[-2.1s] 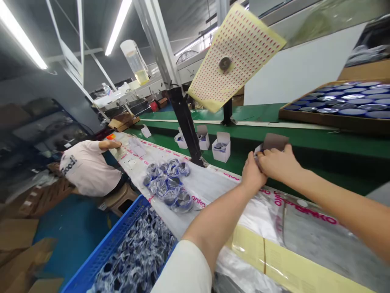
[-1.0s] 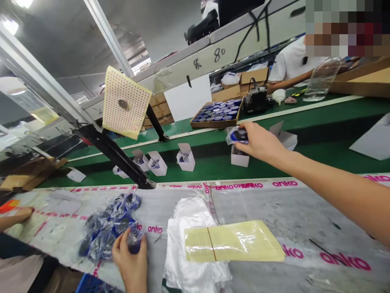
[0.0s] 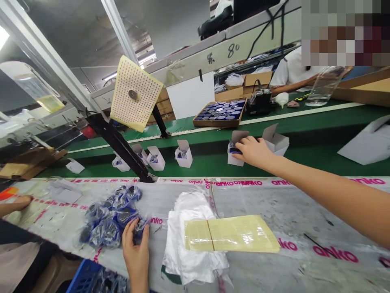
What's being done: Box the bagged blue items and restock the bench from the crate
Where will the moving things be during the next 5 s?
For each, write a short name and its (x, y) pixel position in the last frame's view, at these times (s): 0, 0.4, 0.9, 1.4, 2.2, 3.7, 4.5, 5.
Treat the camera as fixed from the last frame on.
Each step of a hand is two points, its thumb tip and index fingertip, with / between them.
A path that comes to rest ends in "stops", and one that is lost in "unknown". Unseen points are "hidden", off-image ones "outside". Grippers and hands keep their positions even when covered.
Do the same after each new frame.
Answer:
bagged blue item: (235, 149) (232, 153) (229, 154) (226, 149) stops
bagged blue item: (140, 229) (140, 231) (142, 230) (151, 223) (262, 125) (244, 145) (239, 150) (234, 146)
small white box: (276, 143) (276, 143) (276, 143) (276, 143) (276, 143) (243, 153) (240, 153) (233, 146)
left hand: (146, 226)/(138, 220) (146, 227)/(139, 222) (147, 228)/(138, 221) (156, 224)/(144, 213) (163, 191)/(151, 182) (245, 160)/(240, 146) (241, 169)/(236, 153) unknown
right hand: (234, 152)/(237, 148) (231, 160)/(235, 155) (231, 159)/(236, 162) (186, 194)/(182, 187) (257, 124)/(251, 122) (246, 148)/(242, 142) (242, 157)/(236, 156) (238, 157)/(230, 149)

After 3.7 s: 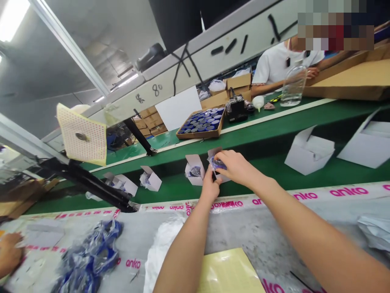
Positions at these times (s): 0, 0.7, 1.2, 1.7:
bagged blue item: (218, 164) (214, 169) (208, 165) hidden
small white box: (219, 171) (216, 171) (209, 165) (211, 169)
left hand: (223, 179)/(217, 163) (219, 191)/(213, 172) unknown
right hand: (219, 167)/(215, 162) (217, 177)/(213, 175) (213, 178)/(206, 169) (198, 188)/(188, 175)

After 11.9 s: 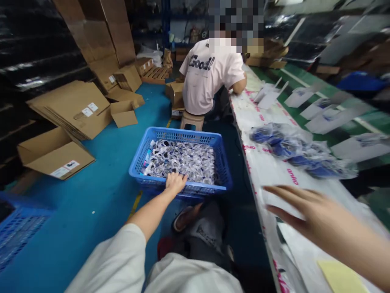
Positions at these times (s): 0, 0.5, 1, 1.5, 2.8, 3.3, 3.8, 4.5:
left hand: (184, 178)/(183, 180) (186, 176)/(181, 177) (184, 176)/(182, 179) (163, 172)/(163, 165) (161, 177)/(164, 171) (161, 176)/(162, 172) (162, 176)/(166, 169) (164, 177)/(165, 176)
right hand: (247, 198)/(241, 184) (216, 213)/(216, 203) (194, 176)/(197, 181) (185, 179)/(183, 178) (171, 179)/(164, 178) (173, 179)/(167, 169) (173, 174)/(170, 170) (175, 173)/(174, 175)

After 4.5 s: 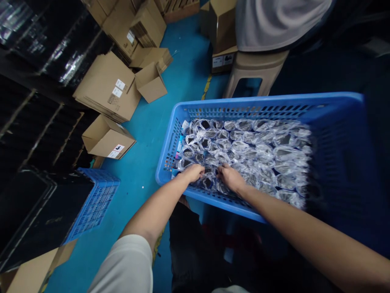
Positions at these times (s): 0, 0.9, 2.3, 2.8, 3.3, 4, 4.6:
right hand: (218, 174)/(218, 175) (209, 180)/(206, 183) unknown

